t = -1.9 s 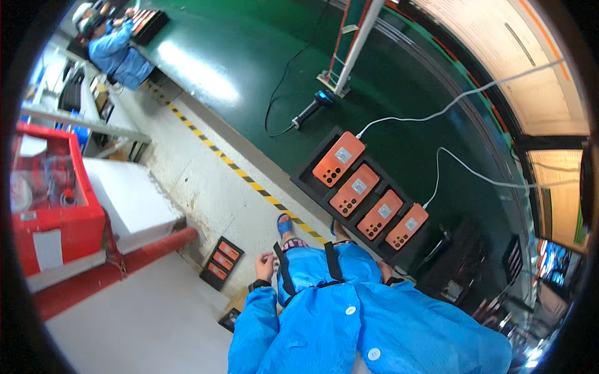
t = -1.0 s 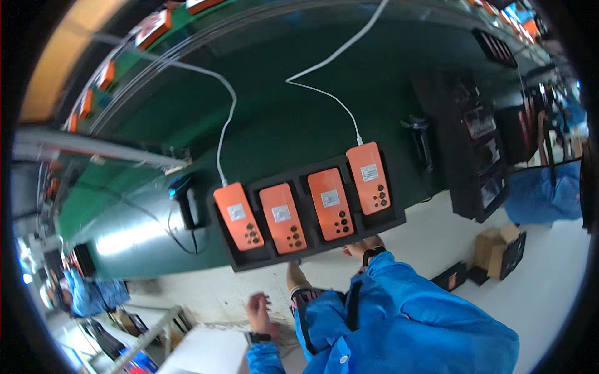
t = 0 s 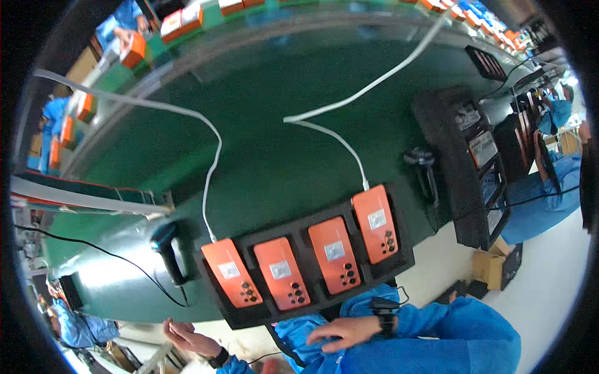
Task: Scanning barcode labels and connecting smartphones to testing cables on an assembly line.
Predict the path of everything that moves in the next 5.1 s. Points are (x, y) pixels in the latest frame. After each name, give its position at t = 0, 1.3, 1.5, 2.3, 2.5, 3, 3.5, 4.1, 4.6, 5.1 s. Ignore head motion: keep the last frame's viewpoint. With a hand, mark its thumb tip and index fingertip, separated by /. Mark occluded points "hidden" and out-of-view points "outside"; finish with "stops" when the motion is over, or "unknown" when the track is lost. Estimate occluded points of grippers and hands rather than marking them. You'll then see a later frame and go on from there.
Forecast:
orange smartphone: (334, 254) (334, 254) (334, 254) (334, 254) (334, 254) (334, 254) (334, 254) (334, 254) (333, 241) (349, 277)
orange smartphone: (375, 223) (375, 223) (371, 224) (383, 244) stops
black barcode scanner: (424, 171) (424, 171) (424, 171) (424, 171) (432, 174) (376, 275) (374, 279) (418, 170) (424, 190) (424, 190)
white USB cable: (304, 116) (304, 116) (311, 108) (399, 162) (416, 125) (256, 290) (291, 303) (398, 122) (375, 135) (281, 249)
left hand: (170, 325)/(171, 319) (257, 270)/(238, 260) (305, 277)/(304, 258) (301, 226)/(294, 206) (300, 230)/(293, 212) (299, 235)/(292, 217) (298, 233)/(292, 216) (322, 262)/(314, 247) (330, 230)/(314, 213) (342, 274)/(333, 259)
right hand: (326, 351)/(312, 344) (346, 159)/(361, 156) (346, 161)/(355, 165) (428, 166)/(439, 159) (426, 178)/(433, 166) (376, 284)/(375, 265) (371, 286)/(370, 271) (412, 176)/(418, 175) (379, 196)/(365, 200) (359, 267)/(353, 255)

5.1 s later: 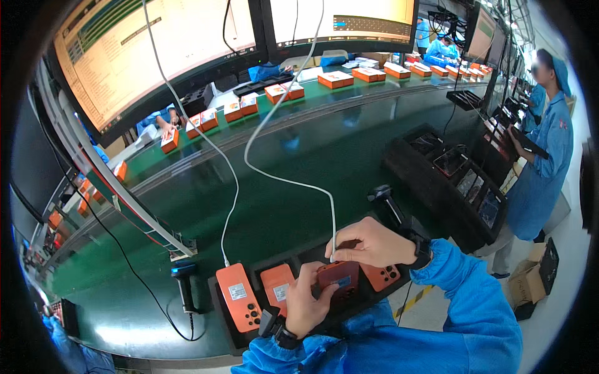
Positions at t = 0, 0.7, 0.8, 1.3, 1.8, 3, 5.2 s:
orange smartphone: (239, 296) (239, 296) (239, 296) (252, 290) (247, 303) stops
orange smartphone: (278, 286) (278, 286) (278, 286) (278, 286) (278, 286) (278, 286) (297, 312)
orange smartphone: (338, 279) (331, 265) (330, 255) stops
black and blue barcode scanner: (184, 283) (184, 283) (184, 283) (184, 283) (184, 283) (261, 325) (187, 288)
white USB cable: (215, 150) (215, 150) (215, 150) (221, 131) (250, 144) (277, 186) (297, 177)
white USB cable: (249, 154) (234, 171) (248, 162) (270, 161) stops
left hand: (335, 285)/(321, 267) (307, 281)/(287, 249) (278, 278)/(260, 254) (261, 291)/(241, 282) (245, 296)/(229, 282) (268, 336)/(266, 331) (288, 313)/(282, 298)
right hand: (338, 256)/(331, 249) (325, 228)/(323, 226) (318, 216)/(319, 216) (267, 275)/(259, 264) (256, 238)/(255, 255) (285, 271)/(279, 287) (291, 295)/(288, 287)

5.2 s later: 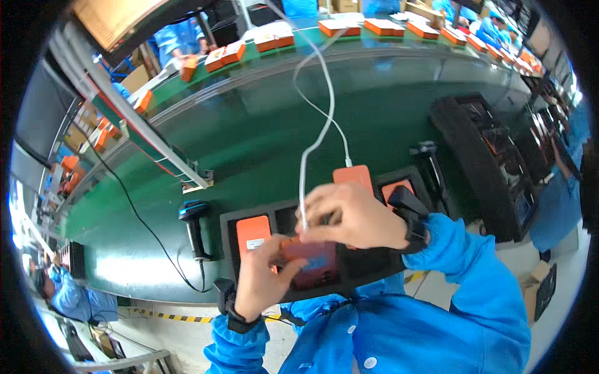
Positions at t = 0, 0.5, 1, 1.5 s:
orange smartphone: (311, 260) (294, 225) stops
white USB cable: (331, 103) (283, 105) stops
left hand: (301, 260)/(296, 242) (270, 269)/(267, 238) outside/(274, 368) (284, 244)/(289, 231)
right hand: (309, 238)/(307, 229) (398, 240)/(387, 225) (478, 351)/(460, 336) (293, 331)/(289, 324)

